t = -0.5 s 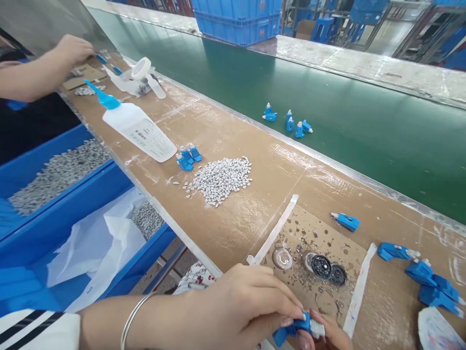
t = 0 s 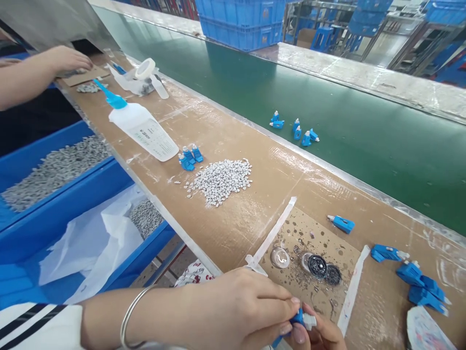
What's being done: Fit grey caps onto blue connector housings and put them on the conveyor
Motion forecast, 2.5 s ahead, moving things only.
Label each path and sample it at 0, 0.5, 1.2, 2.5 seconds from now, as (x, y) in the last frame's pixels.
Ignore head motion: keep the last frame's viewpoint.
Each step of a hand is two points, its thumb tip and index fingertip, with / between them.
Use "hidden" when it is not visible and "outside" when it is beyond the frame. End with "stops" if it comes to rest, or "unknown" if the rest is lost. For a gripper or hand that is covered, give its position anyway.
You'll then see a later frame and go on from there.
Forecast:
blue connector housing with grey cap: (299, 320) (404, 317) (419, 277) hidden
bunch of capped blue connectors: (420, 285) (420, 285) (417, 257) (352, 155)
left hand: (291, 325)/(302, 325) (323, 242)/(338, 212) (403, 259)/(402, 244) (352, 153)/(353, 151)

